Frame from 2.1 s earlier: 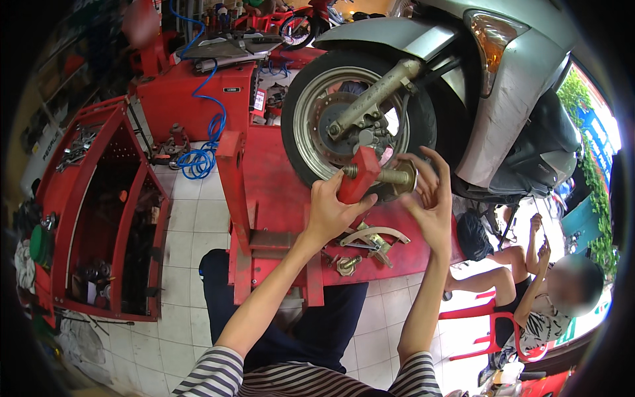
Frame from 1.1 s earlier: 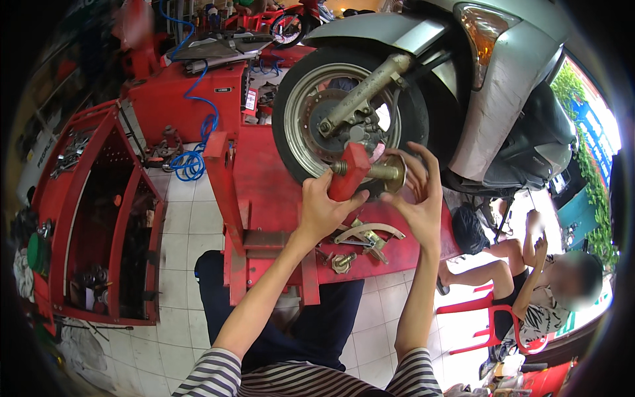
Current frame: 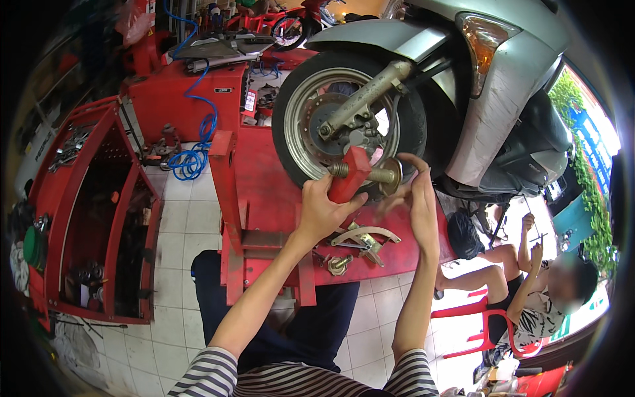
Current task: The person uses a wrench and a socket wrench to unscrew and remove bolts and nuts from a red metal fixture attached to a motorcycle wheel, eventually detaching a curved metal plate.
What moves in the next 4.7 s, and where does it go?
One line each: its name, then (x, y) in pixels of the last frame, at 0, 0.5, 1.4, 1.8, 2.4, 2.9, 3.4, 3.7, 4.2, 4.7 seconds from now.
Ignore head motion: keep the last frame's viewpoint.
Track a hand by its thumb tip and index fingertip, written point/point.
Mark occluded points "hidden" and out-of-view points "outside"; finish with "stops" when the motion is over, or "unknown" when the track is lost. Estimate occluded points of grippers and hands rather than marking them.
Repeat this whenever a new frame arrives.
left hand: (368, 197)/(352, 176) (369, 199)/(353, 178) (369, 197)/(351, 181) (368, 198)/(351, 180) (366, 197)/(351, 181) (368, 198)/(353, 182) (366, 199)/(351, 183) (363, 196)/(352, 180) (365, 198)/(352, 183) (366, 195)/(348, 191)
right hand: (398, 182)/(407, 153) (421, 175)/(419, 146) (398, 172)/(405, 147) (385, 190)/(406, 151) (398, 172)/(405, 146) (389, 184)/(403, 153) (382, 189)/(401, 151) (380, 181)/(395, 149) (371, 185)/(394, 149) (391, 211)/(392, 205)

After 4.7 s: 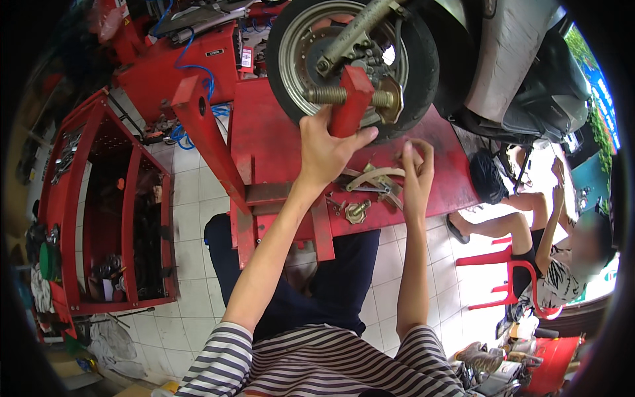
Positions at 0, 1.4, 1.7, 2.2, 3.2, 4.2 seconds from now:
brass threaded bolt with round flange: (356, 211) (356, 204) (325, 220) (189, 198) (154, 116) (147, 121)
left hand: (375, 128)/(354, 126) (340, 216)/(339, 190) (307, 236)/(304, 213) (191, 232)/(160, 192) (132, 130)/(142, 95) (144, 146)/(124, 101)
right hand: (407, 148)/(408, 142) (370, 198)/(366, 188) (333, 219)/(331, 201) (232, 178)/(246, 114) (205, 133)/(220, 110) (169, 112)/(208, 80)

